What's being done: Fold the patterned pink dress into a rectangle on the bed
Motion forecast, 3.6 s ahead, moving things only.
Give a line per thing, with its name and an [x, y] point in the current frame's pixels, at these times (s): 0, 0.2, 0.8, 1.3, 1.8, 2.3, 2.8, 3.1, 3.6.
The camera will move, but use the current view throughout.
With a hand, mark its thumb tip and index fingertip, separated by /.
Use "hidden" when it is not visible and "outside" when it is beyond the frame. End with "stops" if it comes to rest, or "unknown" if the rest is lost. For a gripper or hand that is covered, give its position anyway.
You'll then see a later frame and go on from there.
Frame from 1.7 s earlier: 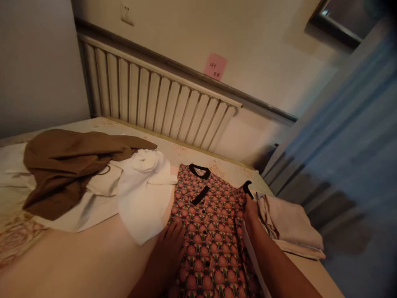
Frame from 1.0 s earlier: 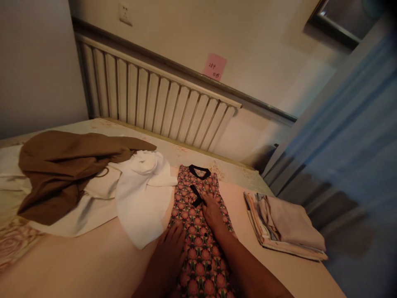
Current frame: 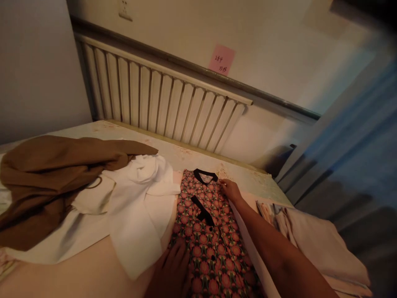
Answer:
pink patterned dress with black collar: [208, 244] [209, 241] [211, 246] [212, 267] outside [217, 297] outside [214, 294] [210, 279]
right hand: [222, 184]/[218, 182] [215, 183]/[210, 180] [237, 183]/[235, 179] [244, 241]/[242, 237] outside outside outside outside outside

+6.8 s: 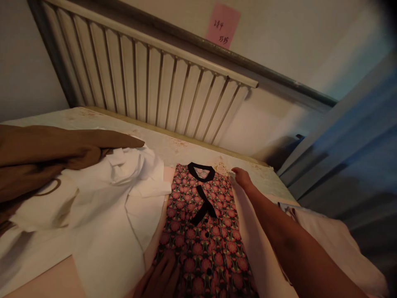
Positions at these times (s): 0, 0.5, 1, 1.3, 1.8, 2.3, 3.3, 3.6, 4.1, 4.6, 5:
pink patterned dress with black collar: [202, 247] [203, 246] [204, 247] [204, 247] [205, 250] [206, 278] outside outside outside outside outside
right hand: [231, 173]/[231, 170] [222, 178]/[224, 176] [223, 176]/[226, 175] [224, 179]/[225, 177] [216, 188]/[217, 180] [221, 251]/[221, 226] outside/[222, 266] outside outside outside outside

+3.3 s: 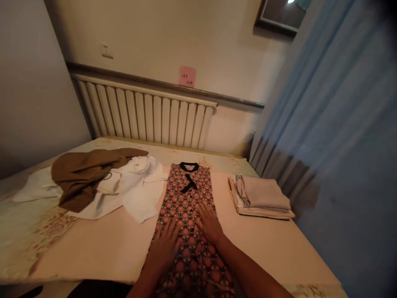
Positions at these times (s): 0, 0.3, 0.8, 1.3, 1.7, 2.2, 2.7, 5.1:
pink patterned dress with black collar: [188, 222] [189, 222] [189, 223] [190, 223] [191, 225] [190, 225] [191, 225] [198, 226]
left hand: [179, 239]/[181, 223] [180, 241]/[182, 226] [182, 252]/[184, 235] [180, 266]/[184, 246] [141, 261]/[144, 254] [142, 274]/[139, 276] [142, 285]/[150, 269] [174, 249]/[179, 245]
right hand: [197, 221]/[197, 207] [195, 241]/[196, 222] [195, 265]/[195, 242] [200, 280]/[196, 254] [237, 247]/[235, 244] [231, 256]/[223, 247] [228, 261]/[218, 251] unknown

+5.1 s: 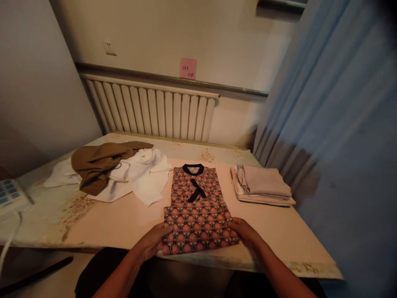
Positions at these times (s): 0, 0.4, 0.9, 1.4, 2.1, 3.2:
left hand: [176, 226]/[180, 224] [177, 205]/[180, 197] [174, 205]/[176, 210] [171, 226]/[171, 215] [187, 220]/[190, 208] [188, 205]/[185, 194]

